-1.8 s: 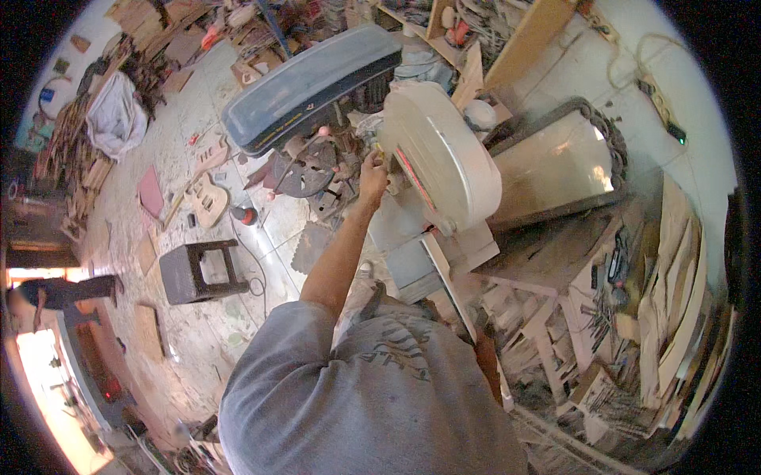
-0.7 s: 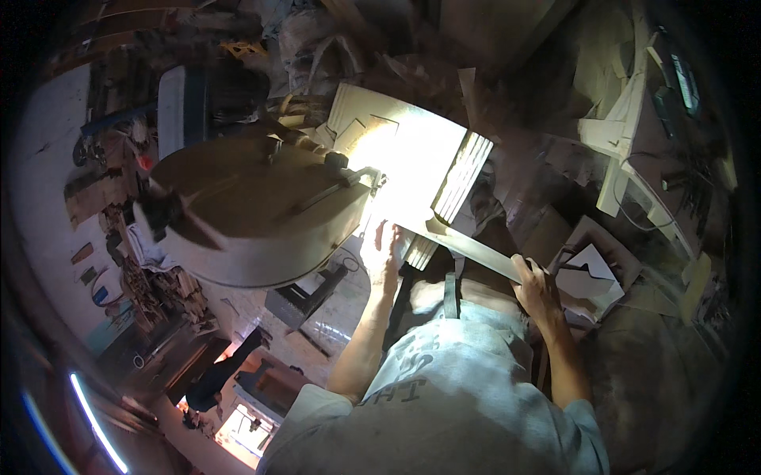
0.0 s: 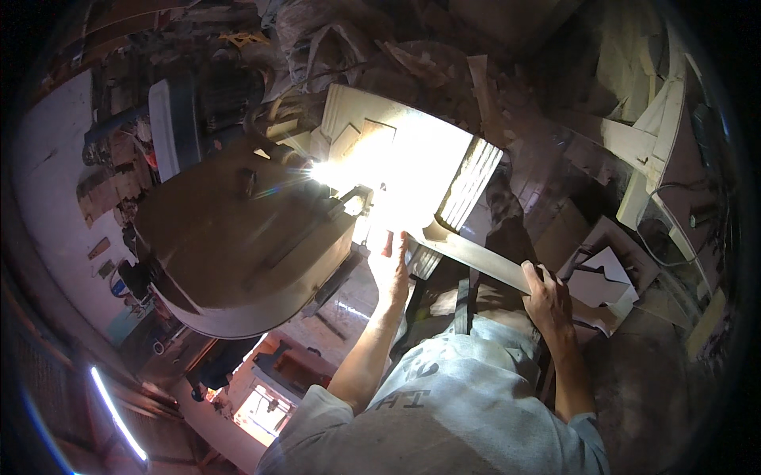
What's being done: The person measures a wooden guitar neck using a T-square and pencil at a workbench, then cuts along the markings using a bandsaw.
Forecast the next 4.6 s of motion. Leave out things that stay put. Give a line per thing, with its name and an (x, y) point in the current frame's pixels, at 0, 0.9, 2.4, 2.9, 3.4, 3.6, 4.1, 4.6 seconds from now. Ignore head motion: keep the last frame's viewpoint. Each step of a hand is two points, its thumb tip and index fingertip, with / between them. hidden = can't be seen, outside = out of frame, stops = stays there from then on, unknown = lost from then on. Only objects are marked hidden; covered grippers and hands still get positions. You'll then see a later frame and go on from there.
left hand: (401, 231)/(394, 220) (397, 230)/(402, 227) (396, 228)/(402, 228) (397, 228)/(402, 223) (398, 227)/(402, 238) (398, 227)/(399, 226) stops

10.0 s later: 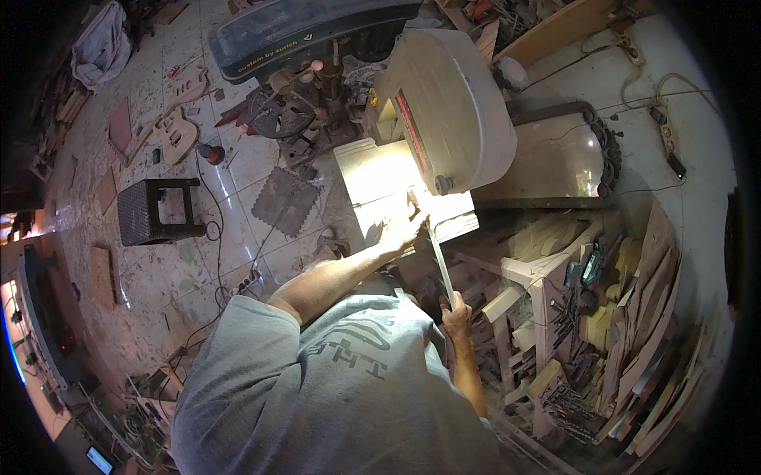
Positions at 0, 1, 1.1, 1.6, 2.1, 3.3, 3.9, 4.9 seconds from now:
left hand: (430, 215)/(410, 204) (433, 216)/(418, 209) (431, 216)/(416, 208) (421, 219)/(421, 207) (430, 215)/(417, 222) (431, 212)/(415, 210) (432, 212)/(417, 215) (434, 213)/(419, 218)

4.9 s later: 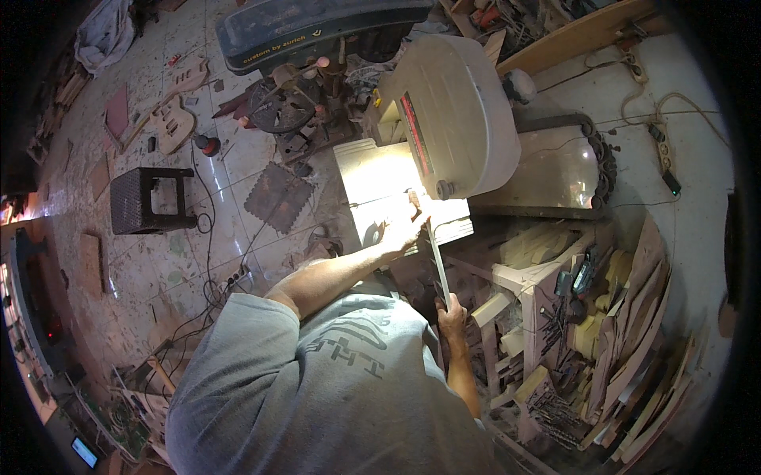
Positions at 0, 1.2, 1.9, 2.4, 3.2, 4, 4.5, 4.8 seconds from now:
wooden guitar neck: (442, 275) (441, 274) (438, 276) (428, 283) (395, 294) (391, 318) (394, 324) (394, 329)
left hand: (430, 216)/(414, 221) (428, 216)/(414, 218) (423, 219)/(410, 219) (413, 226)/(401, 220) (340, 241)/(356, 230) (379, 111)/(379, 100) (369, 101)/(367, 96) (365, 100)/(365, 98)
right hand: (436, 298)/(444, 300) (436, 297)/(445, 301) (432, 299)/(441, 299) (428, 307)/(436, 296) (406, 310)/(413, 318) (404, 342)/(406, 345) (411, 345)/(410, 350) (408, 346)/(410, 350)

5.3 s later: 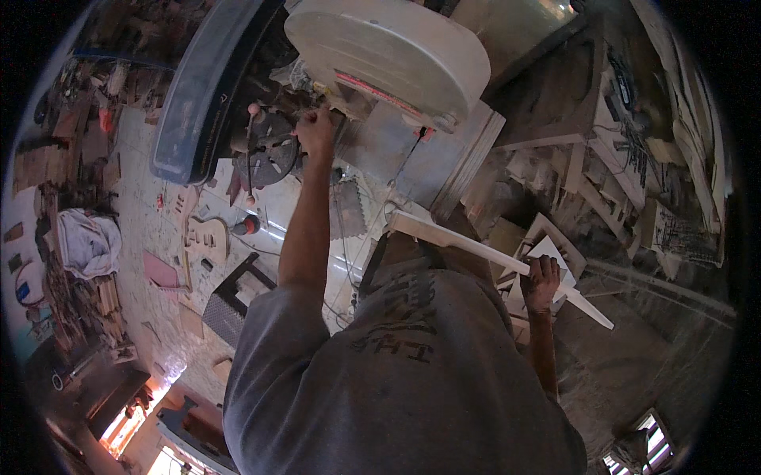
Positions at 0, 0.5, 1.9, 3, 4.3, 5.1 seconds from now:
wooden guitar neck: (499, 258) (489, 259) (407, 300) (262, 410) (254, 466) outside
left hand: (327, 110)/(328, 117) (390, 264)/(383, 242) (345, 379)/(331, 376) (253, 431)/(257, 437) (258, 461)/(262, 464) (234, 471)/outside
right hand: (522, 273)/(531, 259) (518, 265)/(529, 258) (445, 263)/(440, 244) (267, 375)/(258, 375) outside outside

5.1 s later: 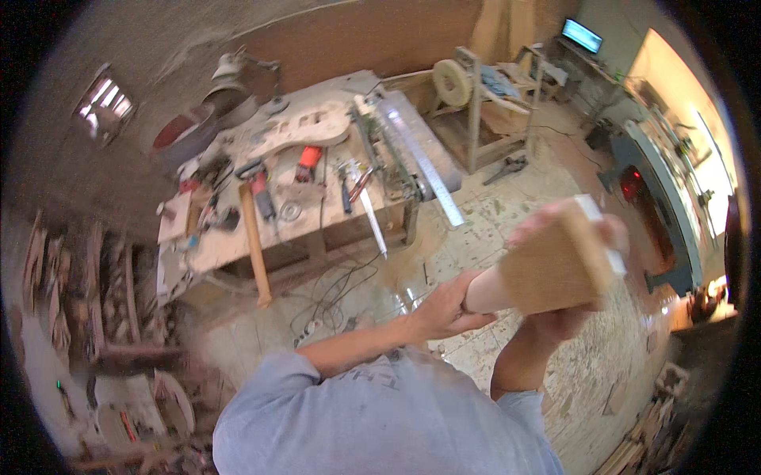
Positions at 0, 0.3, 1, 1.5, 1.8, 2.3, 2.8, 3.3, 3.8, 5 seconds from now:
wooden guitar neck: (493, 289) (472, 244) (364, 123) (395, 130) (396, 132) (396, 123) stops
long steel ruler: (424, 165) (424, 165) (418, 142) (477, 132) (507, 153) (537, 161) (534, 159) (357, 199) (354, 206) (440, 333)
blue-handled chisel: (345, 190) (345, 190) (345, 190) (345, 190) (345, 190) (345, 190) (352, 209) (295, 247) (245, 258) (340, 194)
left hand: (491, 320)/(489, 275) (473, 270)/(504, 216) (361, 141)/(398, 133) (391, 141)/(423, 139) (393, 138)/(421, 139) (341, 184)/(351, 181) (342, 208)/(357, 203) (303, 251)/(296, 238) (245, 263)/(248, 260) (350, 216)/(347, 222)
right hand: (595, 296)/(590, 216) (641, 274)/(633, 221) (464, 203)/(459, 211) (493, 228)/(487, 232) (464, 254)/(470, 248) (476, 270)/(476, 266) (467, 275)/(476, 268) (392, 265)/(398, 267) (374, 257)/(386, 249) (428, 344)/(427, 344)

